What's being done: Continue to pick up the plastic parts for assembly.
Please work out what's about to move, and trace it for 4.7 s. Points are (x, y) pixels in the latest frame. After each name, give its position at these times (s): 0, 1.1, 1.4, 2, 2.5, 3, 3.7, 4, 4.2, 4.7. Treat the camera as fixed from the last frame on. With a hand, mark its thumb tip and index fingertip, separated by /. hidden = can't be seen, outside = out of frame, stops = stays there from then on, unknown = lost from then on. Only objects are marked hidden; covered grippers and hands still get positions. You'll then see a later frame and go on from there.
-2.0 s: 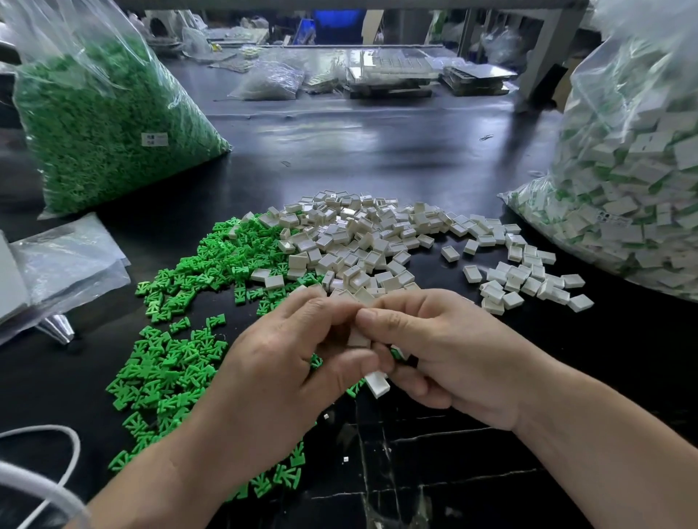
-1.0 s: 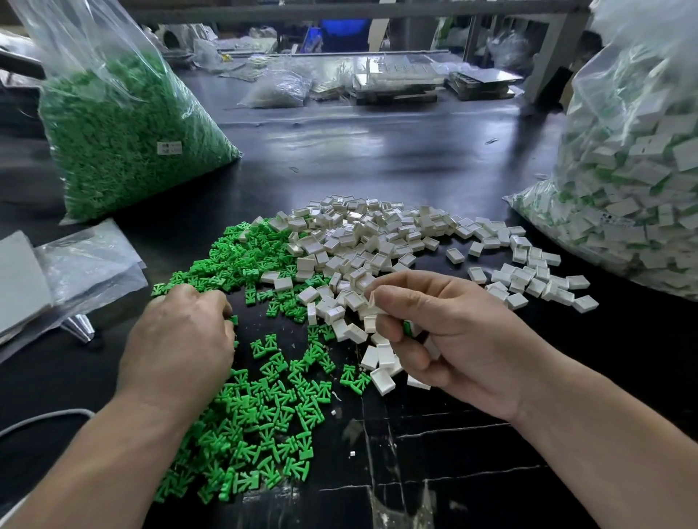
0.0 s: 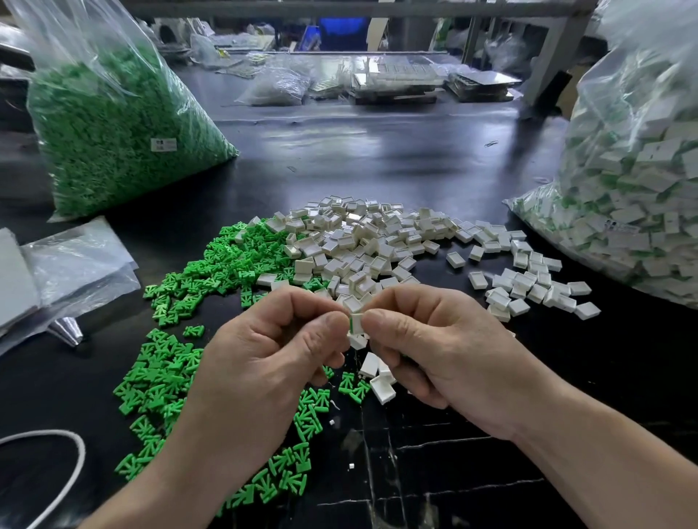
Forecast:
handful of assembled white and green parts: hidden hidden hidden (407, 357) (419, 361) hidden hidden hidden hidden (427, 352)
white plastic housing: (357, 324) (360, 336) (363, 334) (369, 329) (389, 329) hidden hidden hidden hidden hidden
green plastic clip: (349, 324) hidden hidden hidden (376, 330) hidden hidden hidden hidden hidden
green plastic clip: hidden hidden hidden hidden hidden hidden hidden hidden (331, 331) (339, 317)
left hand: (350, 324)/(345, 320) (364, 331)/(383, 311) (362, 340)/(372, 320) (360, 345)/(364, 320) (369, 347)/(367, 323) (362, 362)/(344, 320) (337, 345)/(315, 323) (337, 356)/(331, 351) (336, 341)/(334, 335) (329, 316)/(336, 304)
right hand: (364, 318)/(365, 339) (366, 329)/(352, 355) (359, 336)/(365, 358) (364, 323)/(375, 349) (389, 331)/(389, 336) (371, 329)/(371, 330) (356, 344)/(359, 325) (357, 344)/(367, 343) (364, 327)/(389, 337) (377, 325)/(366, 320)

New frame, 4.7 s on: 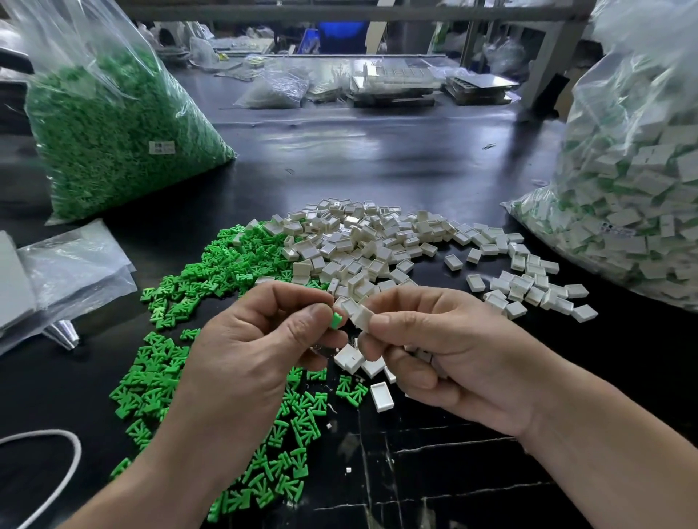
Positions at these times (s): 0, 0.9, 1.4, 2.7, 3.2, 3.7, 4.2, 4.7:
handful of assembled white and green parts: (423, 356) hidden hidden hidden (403, 367) (405, 371) (437, 328) (434, 338)
white plastic housing: (362, 317) (357, 328) (356, 324) hidden (354, 321) (364, 341) (419, 313) hidden
green plastic clip: (336, 321) (343, 317) (346, 325) hidden (347, 320) (349, 333) (407, 303) hidden
left hand: (326, 319)/(333, 307) (334, 326)/(339, 313) (333, 319)/(350, 316) (351, 335)/(358, 326) (353, 336)/(359, 314) (360, 348)/(345, 338) (356, 373)/(356, 350) (348, 347)/(345, 345)
right hand: (373, 328)/(363, 324) (350, 334)/(341, 322) (357, 318)/(356, 345) (350, 334)/(354, 362) (356, 319)/(365, 364) (355, 332)/(370, 361) (402, 299)/(388, 281) (384, 321)/(369, 297)

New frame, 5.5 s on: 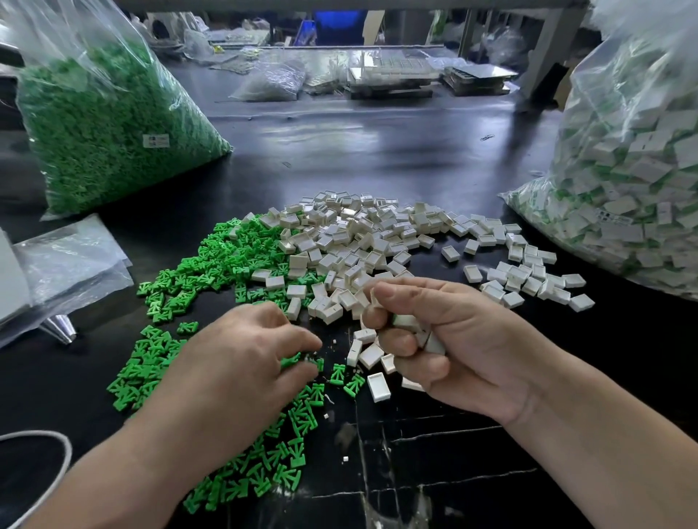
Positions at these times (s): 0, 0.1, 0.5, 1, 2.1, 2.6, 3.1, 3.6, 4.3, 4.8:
handful of assembled white and green parts: (419, 332) (421, 333) (413, 340) (400, 359) (398, 375) (399, 373) (406, 356) (421, 333) (403, 362) (438, 305)
white plastic housing: (376, 298) (373, 296) (367, 303) (348, 324) (340, 336) (350, 324) (360, 312) (420, 324) hidden hidden
green plastic clip: hidden hidden hidden (334, 320) (333, 337) (341, 323) (348, 310) (406, 325) hidden hidden
white plastic housing: (354, 352) (354, 352) (354, 352) (354, 352) hidden hidden hidden (354, 347) (350, 323) (409, 269)
left hand: (330, 359)/(332, 333) (335, 363)/(337, 339) (318, 352)/(309, 356) (325, 317)/(330, 311) (341, 314)/(357, 320) (346, 333)/(354, 318) (340, 311)/(348, 304) (369, 358)/(352, 344) (382, 346)/(340, 318) (347, 352)/(340, 338)
right hand: (372, 303)/(365, 297) (375, 302)/(365, 295) (368, 309)/(359, 313) (343, 322)/(346, 333) (346, 332)/(344, 357) (345, 325)/(339, 344) (362, 308)/(372, 335) (381, 299)/(365, 288) (343, 314)/(358, 347) (405, 264)/(413, 277)

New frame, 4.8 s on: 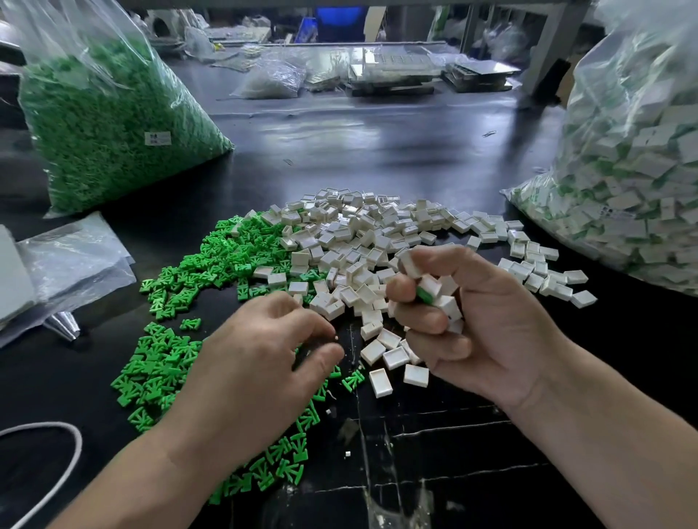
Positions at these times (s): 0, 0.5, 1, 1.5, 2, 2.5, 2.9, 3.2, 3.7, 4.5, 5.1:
handful of assembled white and green parts: (440, 300) (417, 326) (407, 350) (399, 361) (400, 362) (401, 367) (395, 367) (405, 353) (405, 353) (435, 311) (431, 343)
white plastic housing: (410, 264) (386, 290) (354, 309) (346, 318) (346, 317) (348, 308) (350, 301) (351, 296) (361, 317) hidden hidden
green plastic clip: (352, 381) (348, 348) (343, 311) (339, 315) (335, 319) (339, 309) (342, 300) (345, 294) (348, 313) hidden hidden
left hand: (349, 348)/(341, 333) (343, 354)/(332, 351) (338, 321)/(343, 310) (338, 327)/(343, 315) (338, 293)/(367, 299) (346, 324)/(363, 305) (352, 311)/(357, 305) (342, 310)/(353, 294) (352, 332)/(350, 307) (366, 385)/(354, 367) (390, 401)/(393, 382)
right hand: (406, 260)/(415, 273) (378, 295)/(374, 294) (355, 311)/(347, 321) (345, 314)/(347, 331) (353, 316)/(335, 330) (352, 318)/(338, 339) (344, 313)/(327, 328) (350, 297)/(363, 336) (357, 313)/(367, 337) (397, 269)/(402, 276) (371, 283)/(381, 317)

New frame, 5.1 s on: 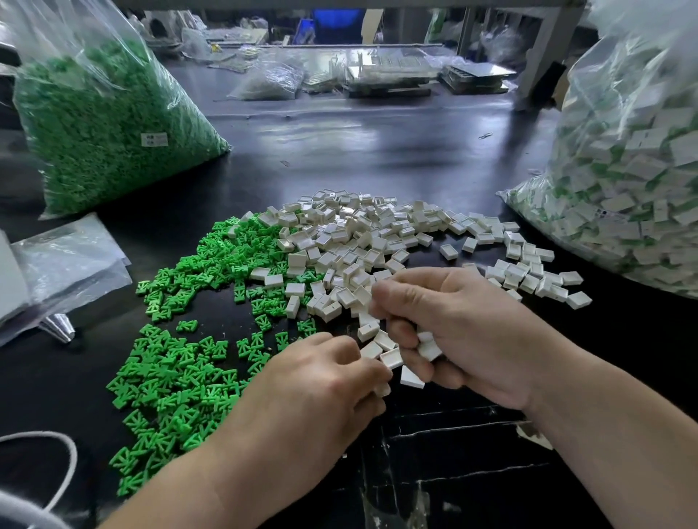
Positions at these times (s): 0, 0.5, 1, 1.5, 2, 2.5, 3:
handful of assembled white and green parts: (428, 345) (420, 362) (411, 361) (414, 356) (405, 354) (404, 370) (402, 373)
white plastic housing: (383, 389) (359, 383) (353, 329) (358, 319) (352, 309) (343, 329) hidden
green plastic clip: hidden hidden hidden (340, 317) (341, 312) (339, 333) hidden
left hand: (387, 403)/(390, 384) (358, 381)/(364, 379) (340, 335)/(353, 326) (336, 333)/(360, 312) (342, 314)/(349, 305) (347, 326)/(365, 315) (356, 331)/(361, 310)
right hand: (368, 285)/(378, 318) (360, 319)/(368, 342) (352, 318)/(348, 342) (357, 331)/(344, 324) (352, 308)/(347, 323) (347, 330)/(338, 347) (339, 325)/(331, 341)

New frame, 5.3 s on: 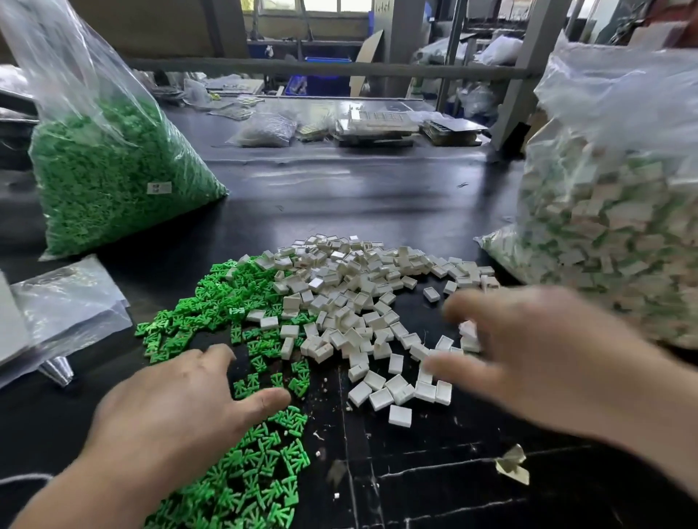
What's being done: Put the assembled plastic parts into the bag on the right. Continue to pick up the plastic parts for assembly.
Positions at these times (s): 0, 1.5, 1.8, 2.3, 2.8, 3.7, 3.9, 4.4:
white plastic housing: hidden (346, 358) (352, 362) (354, 363) (361, 363) (346, 370) (350, 383) (351, 391)
green plastic clip: hidden (334, 355) (329, 349) (334, 344) (338, 349) (341, 370) (345, 383) hidden
left hand: (291, 382)/(239, 344) (330, 368)/(332, 349) (328, 370)/(330, 343) (340, 368)/(332, 341) (331, 363)/(339, 343) (352, 374)/(345, 362) (346, 377)/(364, 362) (355, 384)/(368, 369)
right hand: (405, 348)/(434, 315) (350, 354)/(358, 370) (337, 379)/(330, 356) (354, 347)/(344, 364) (347, 371)/(358, 364) (344, 371)/(340, 388) (347, 383)/(368, 409) (350, 385)/(364, 416)

